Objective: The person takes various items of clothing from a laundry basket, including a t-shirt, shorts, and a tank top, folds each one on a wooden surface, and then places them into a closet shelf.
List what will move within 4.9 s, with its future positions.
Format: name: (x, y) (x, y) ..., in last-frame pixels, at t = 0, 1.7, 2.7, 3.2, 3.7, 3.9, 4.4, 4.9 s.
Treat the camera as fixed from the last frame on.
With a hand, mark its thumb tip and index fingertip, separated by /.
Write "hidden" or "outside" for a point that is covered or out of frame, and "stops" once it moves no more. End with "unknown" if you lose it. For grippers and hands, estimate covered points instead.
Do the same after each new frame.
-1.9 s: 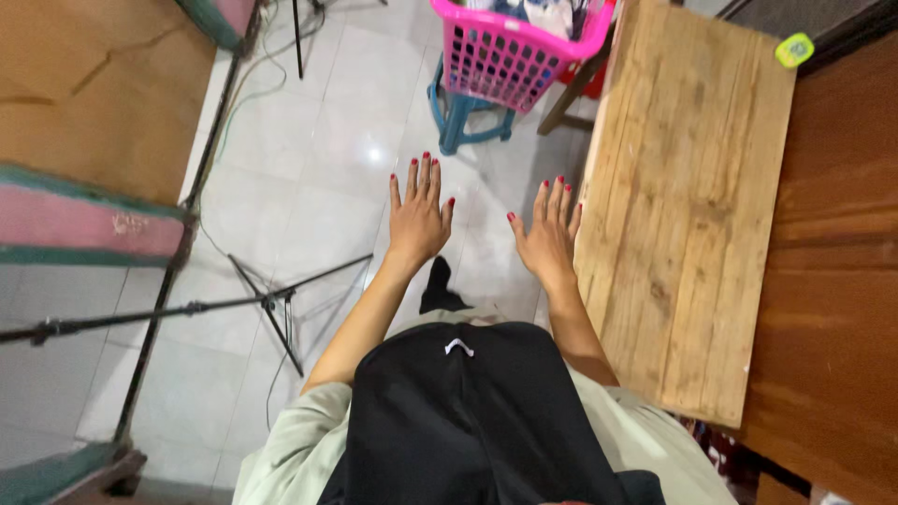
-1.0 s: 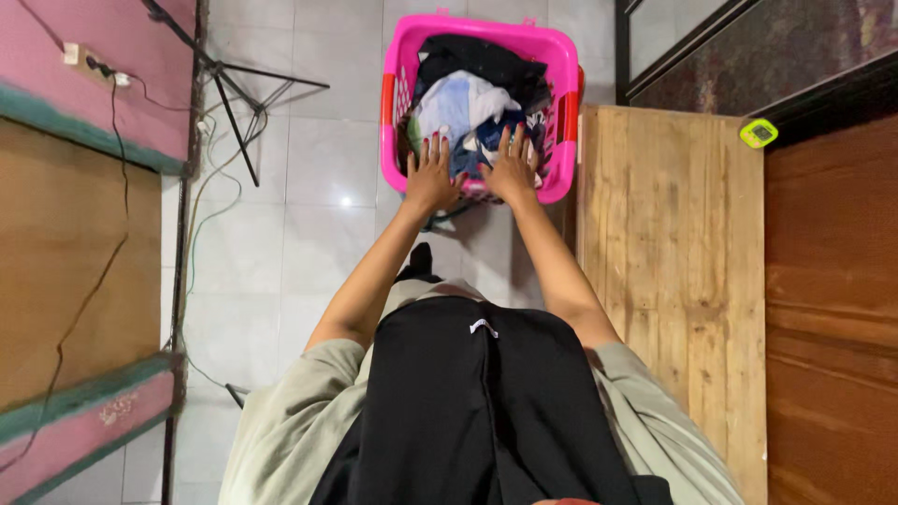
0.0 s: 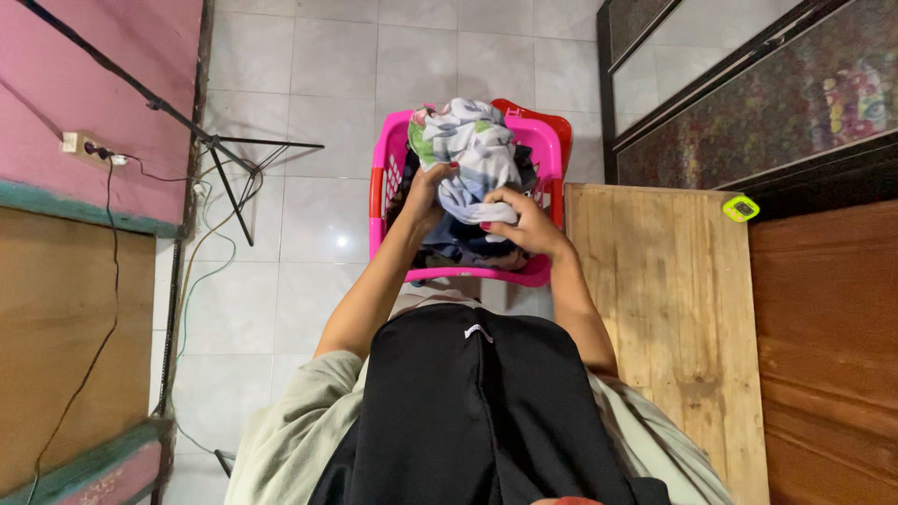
navy t-shirt with printed panel: (467, 157) (723, 189) outside (720, 240) (711, 260) (709, 265) (693, 303) (874, 338)
right hand: (488, 228)/(486, 207) outside unknown

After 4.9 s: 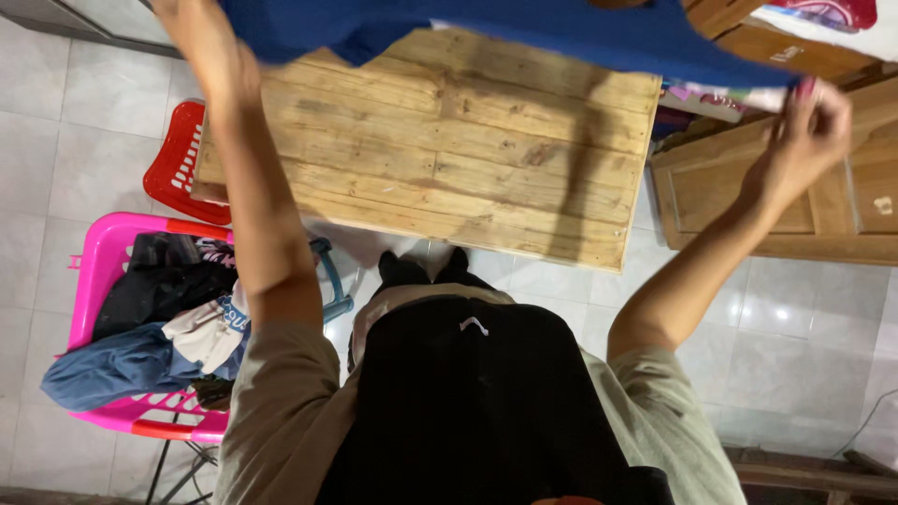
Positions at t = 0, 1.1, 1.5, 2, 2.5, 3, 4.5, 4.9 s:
navy t-shirt with printed panel: (491, 25) (493, 146) (487, 136) (477, 141) (467, 155) (472, 108) (489, 125) (500, 120)
left hand: outside (383, 229)/(378, 237) (376, 185)/(355, 169) (391, 31)/(349, 7) (369, 23)/(353, 9) (393, 24)/outside (364, 208)/(360, 212) (385, 86)/(382, 84)
right hand: (800, 96)/(794, 99) (610, 244)/(613, 236) (622, 189)/(627, 186) (601, 75)/(611, 106) (599, 91)/(611, 99) (570, 81)/(596, 61) (621, 220)/(629, 216) (629, 163)/(628, 171)

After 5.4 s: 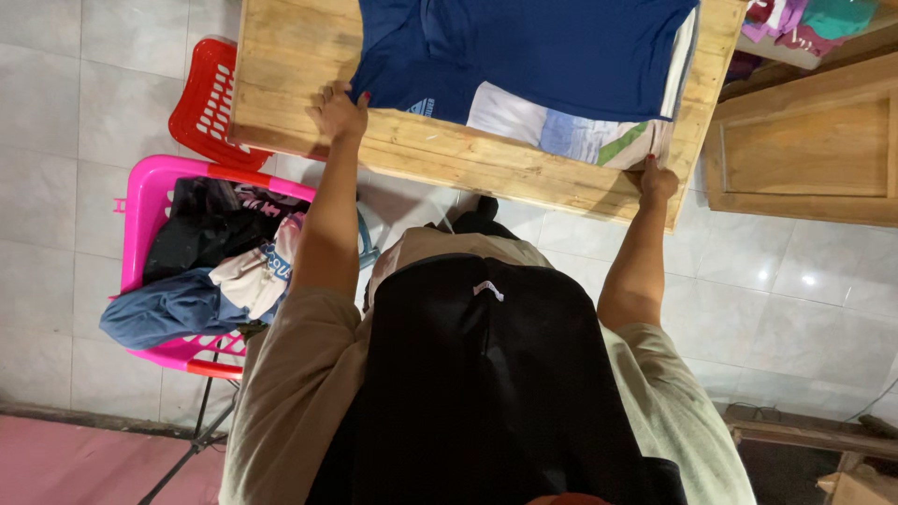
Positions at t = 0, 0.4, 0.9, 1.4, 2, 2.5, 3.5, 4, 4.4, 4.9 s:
navy t-shirt with printed panel: (526, 67) (519, 73) (510, 84) (516, 84) (502, 90) (488, 87) (493, 97) (487, 84) (478, 102) (477, 82)
left hand: (367, 96)/(349, 86) (351, 83)/(339, 80) (342, 134)/(339, 110) (462, 148)/(426, 105) (420, 147)/(360, 100) (410, 160)/(348, 104) (419, 131)/(374, 99) (372, 11)/outside outside outside
right hand: (653, 144)/(668, 164) (667, 142)/(686, 144) (647, 165)/(681, 159) (493, 147)/(508, 121) (564, 134)/(586, 110) (431, 76)/(435, 75) (632, 179)/(657, 166) (641, 70)/(669, 30) (640, 51)/(643, 43) (658, 91)/(661, 87)

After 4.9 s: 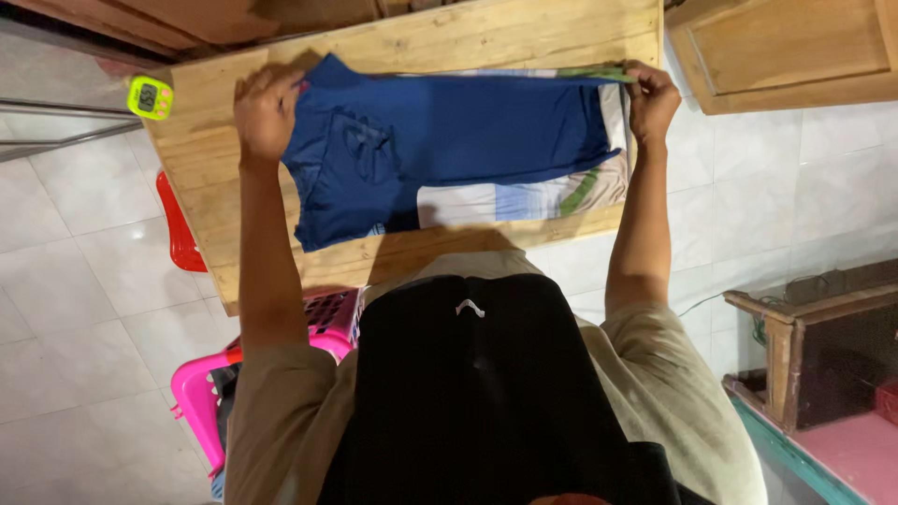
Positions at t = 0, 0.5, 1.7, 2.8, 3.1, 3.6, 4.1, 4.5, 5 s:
navy t-shirt with printed panel: (456, 147) (437, 159) (441, 152) (464, 157) (470, 159) (460, 164) (439, 159) (436, 166) (416, 177)
left hand: (299, 90)/(300, 78) (282, 160)/(275, 155) unknown
right hand: (628, 77)/(630, 72) (612, 107)/(622, 101) (621, 74)/(639, 68) (620, 126)/(638, 144) (618, 123)/(624, 141) (612, 133)/(601, 138) (629, 119)/(611, 109) (586, 115)/(574, 98) (409, 200)/(407, 173)

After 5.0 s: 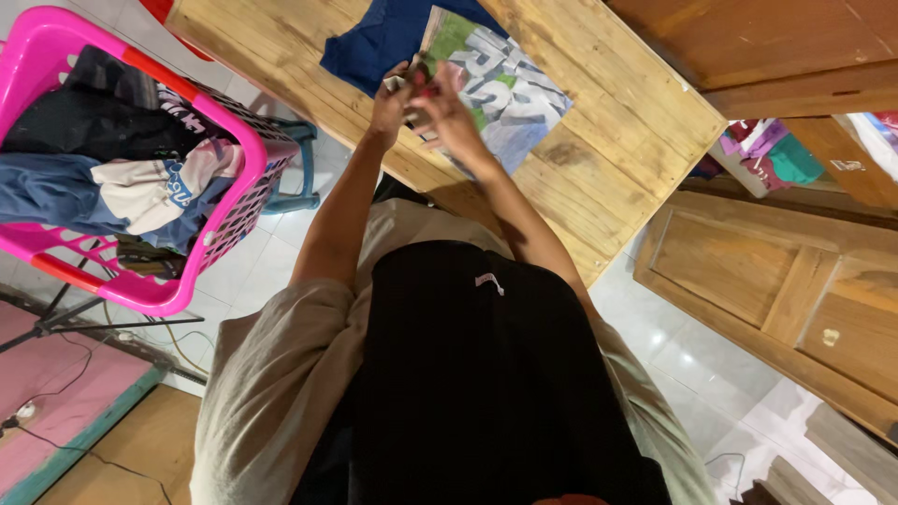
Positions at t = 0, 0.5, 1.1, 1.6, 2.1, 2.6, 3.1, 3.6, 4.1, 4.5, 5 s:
navy t-shirt with printed panel: (456, 84) (462, 96) (463, 88) (454, 87) (475, 94) (470, 104) (471, 101) (459, 107) (469, 103) (470, 108) (540, 108)
left hand: (404, 74)/(412, 66) (437, 37)/(427, 19) (466, 118)/(462, 73) (505, 122)/(495, 77) (462, 61)/(483, 70) (449, 66)/(450, 51) (424, 99)/(399, 82) (404, 126)/(388, 106) (468, 172)/(463, 100) (504, 121)/(494, 90) (457, 40)/(514, 71)
right hand: (439, 91)/(455, 72) (563, 97)/(572, 93) (499, 179)/(514, 186) (524, 150)/(519, 145) (488, 99)/(507, 83) (514, 119)/(522, 103) (489, 54)/(501, 34) (480, 27)/(485, 12) (524, 101)/(539, 78) (493, 133)/(498, 129) (519, 155)/(516, 131)

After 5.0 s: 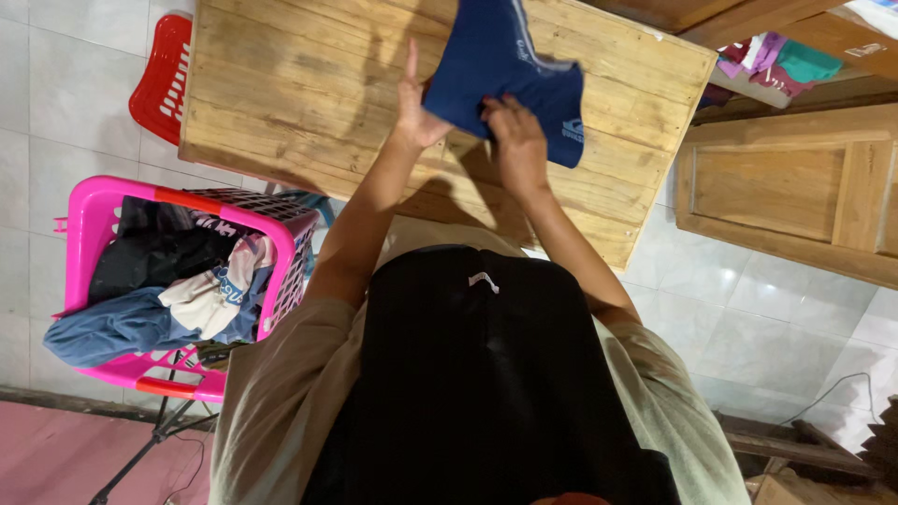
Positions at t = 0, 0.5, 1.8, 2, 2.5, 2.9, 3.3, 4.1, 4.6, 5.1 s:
navy t-shirt with printed panel: (505, 81) (486, 91) (488, 119) (490, 126) (590, 216) (745, 296) (838, 294) outside outside outside
left hand: (406, 47)/(472, 56) (471, 139)/(474, 105) (466, 130)/(432, 92) (476, 126)/(452, 105) (590, 167)/(567, 161) (740, 246)/(729, 237) (839, 242)/(838, 227) outside outside outside
right hand: (499, 133)/(486, 111) (476, 136)/(494, 105) (526, 137)/(563, 137) (532, 140)/(551, 148) (636, 239)/(630, 234) (779, 340)/(769, 329) (869, 339)/(863, 327) outside outside outside

